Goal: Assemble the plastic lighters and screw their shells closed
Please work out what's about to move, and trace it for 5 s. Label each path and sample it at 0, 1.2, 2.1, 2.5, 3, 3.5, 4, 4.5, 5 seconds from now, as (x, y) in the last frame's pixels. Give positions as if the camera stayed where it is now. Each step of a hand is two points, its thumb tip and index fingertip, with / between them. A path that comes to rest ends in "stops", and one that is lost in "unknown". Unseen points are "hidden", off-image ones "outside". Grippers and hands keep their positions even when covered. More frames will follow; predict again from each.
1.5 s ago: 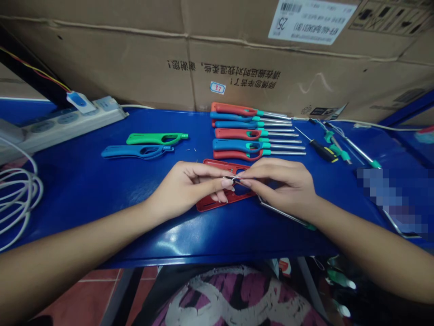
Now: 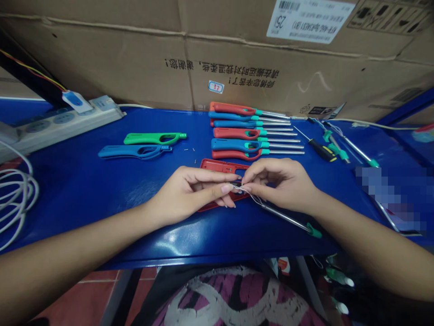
metal nozzle tube with green tip and wires: (290, 220) (293, 220) (293, 225) (293, 228) (292, 235) (293, 232) (292, 229) (293, 227) (296, 227)
left hand: (234, 190)/(246, 178) (232, 192)/(239, 182) (235, 190)/(246, 178) (226, 191)/(238, 185) (224, 194)/(233, 188) (232, 194)/(233, 189) (232, 192)/(233, 197) (232, 187)/(235, 198) (234, 189)/(236, 201)
right hand: (242, 189)/(245, 187) (244, 190)/(242, 188) (245, 191)/(238, 187) (241, 189)/(239, 185) (239, 193)/(238, 192) (241, 192)/(239, 189) (241, 182)/(240, 187) (241, 191)/(234, 187) (244, 193)/(235, 188)

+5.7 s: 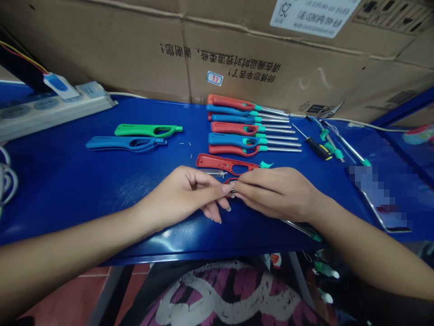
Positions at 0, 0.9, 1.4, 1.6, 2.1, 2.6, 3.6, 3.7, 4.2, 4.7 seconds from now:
metal nozzle tube with green tip and wires: (297, 227) (298, 224) (299, 225) (305, 223) (324, 201) (327, 200) (305, 226) stops
small black piezo igniter: (232, 189) (232, 188) (233, 188) (240, 180) (289, 134) (290, 135) (235, 172) stops
left hand: (236, 189)/(234, 207) (235, 189)/(234, 201) (236, 190)/(236, 201) (240, 174)/(239, 194) (260, 168)/(264, 167) (281, 169)/(280, 173) (233, 167)/(232, 161) (234, 167)/(232, 162) (238, 170)/(237, 165) (233, 171)/(233, 171)
right hand: (243, 196)/(234, 191) (241, 195)/(232, 188) (243, 195)/(231, 190) (252, 187)/(240, 184) (296, 141)/(284, 143) (300, 137)/(286, 141) (246, 178)/(236, 180) stops

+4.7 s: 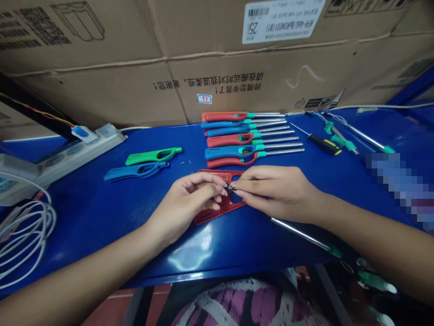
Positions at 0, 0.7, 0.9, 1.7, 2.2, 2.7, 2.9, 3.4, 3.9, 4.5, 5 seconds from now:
metal nozzle tube with green tip and wires: (305, 237) (308, 237) (306, 238) (296, 240) (297, 238) (300, 239) (300, 240) (299, 239) (301, 238) (301, 239) (305, 239)
small black piezo igniter: (231, 187) (233, 194) (234, 196) (233, 191) (232, 188) (229, 193) (229, 193) (230, 190) (233, 186) (232, 186) (231, 190)
left hand: (227, 186)/(227, 186) (236, 193)/(232, 196) (236, 196)/(232, 201) (225, 181)/(223, 185) (226, 182)/(224, 181) (229, 184)/(225, 186) (230, 185)/(226, 186) (230, 186)/(229, 185) (232, 192)/(229, 182) (223, 187)/(223, 183) (225, 194)/(229, 191)

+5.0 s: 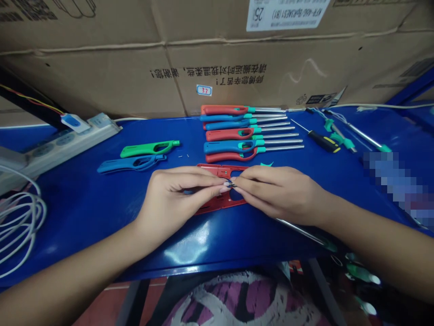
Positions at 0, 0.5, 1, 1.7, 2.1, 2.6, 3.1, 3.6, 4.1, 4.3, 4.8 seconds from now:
metal nozzle tube with green tip and wires: (304, 234) (309, 234) (311, 235) (304, 234) (290, 225) (300, 227) (303, 228) (303, 225) hidden hidden hidden
small black piezo igniter: (231, 185) (231, 187) (232, 188) (231, 194) (230, 187) (232, 186) (230, 187) (229, 184) stops
left hand: (224, 188)/(229, 185) (226, 190)/(229, 189) (226, 190)/(233, 192) (227, 195)/(232, 196) (224, 189)/(229, 189) (228, 189)/(230, 196) (228, 184)/(226, 197) (223, 181)/(221, 190) (224, 184)/(224, 185) (223, 185)/(223, 187) (224, 185)/(223, 189)
right hand: (243, 193)/(232, 185) (244, 194)/(234, 188) (245, 195)/(236, 189) (245, 199)/(231, 193) (238, 190)/(231, 188) (246, 192)/(235, 189) (240, 194)/(232, 190) (231, 195)/(238, 198) (236, 189)/(232, 192) (237, 194)/(231, 195) (235, 195)/(231, 194)

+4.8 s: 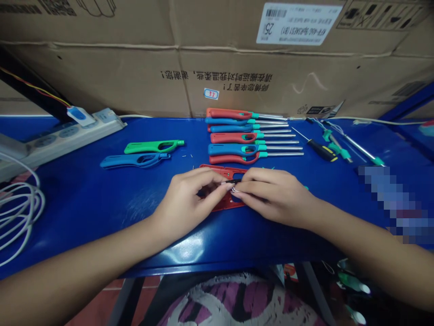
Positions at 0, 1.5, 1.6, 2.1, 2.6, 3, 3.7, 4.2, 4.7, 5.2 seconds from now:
metal nozzle tube with green tip and wires: hidden hidden hidden hidden (307, 192) (266, 194) (266, 193) (263, 196) (261, 195) (259, 191)
small black piezo igniter: (233, 182) (234, 189) (231, 192) (229, 193) (231, 195) hidden hidden hidden hidden hidden
left hand: (229, 185)/(228, 190) (228, 192)/(232, 195) (227, 195)/(232, 197) (221, 210)/(229, 198) (224, 208)/(231, 199) (226, 208)/(223, 205) (220, 205)/(233, 196) stops
right hand: (239, 195)/(235, 195) (239, 193)/(237, 191) (237, 196)/(234, 196) (237, 195)/(236, 199) (239, 198)/(242, 199) (242, 194)/(243, 194) (268, 196)/(265, 193) (270, 194)/(268, 200) (263, 194)/(268, 199) (255, 196)/(248, 189)

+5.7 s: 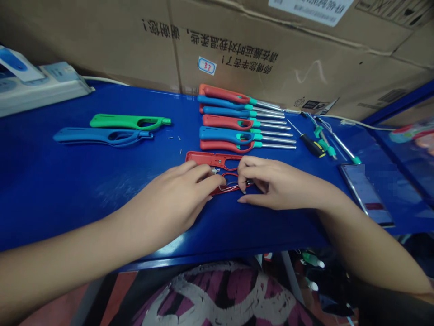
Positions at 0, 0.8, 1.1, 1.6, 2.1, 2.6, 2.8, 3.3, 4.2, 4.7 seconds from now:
right hand: (241, 195)/(242, 188) (239, 199)/(247, 198) (241, 191)/(239, 186) (240, 189)/(236, 186) (239, 188)/(236, 186) (238, 184)/(240, 187) stops

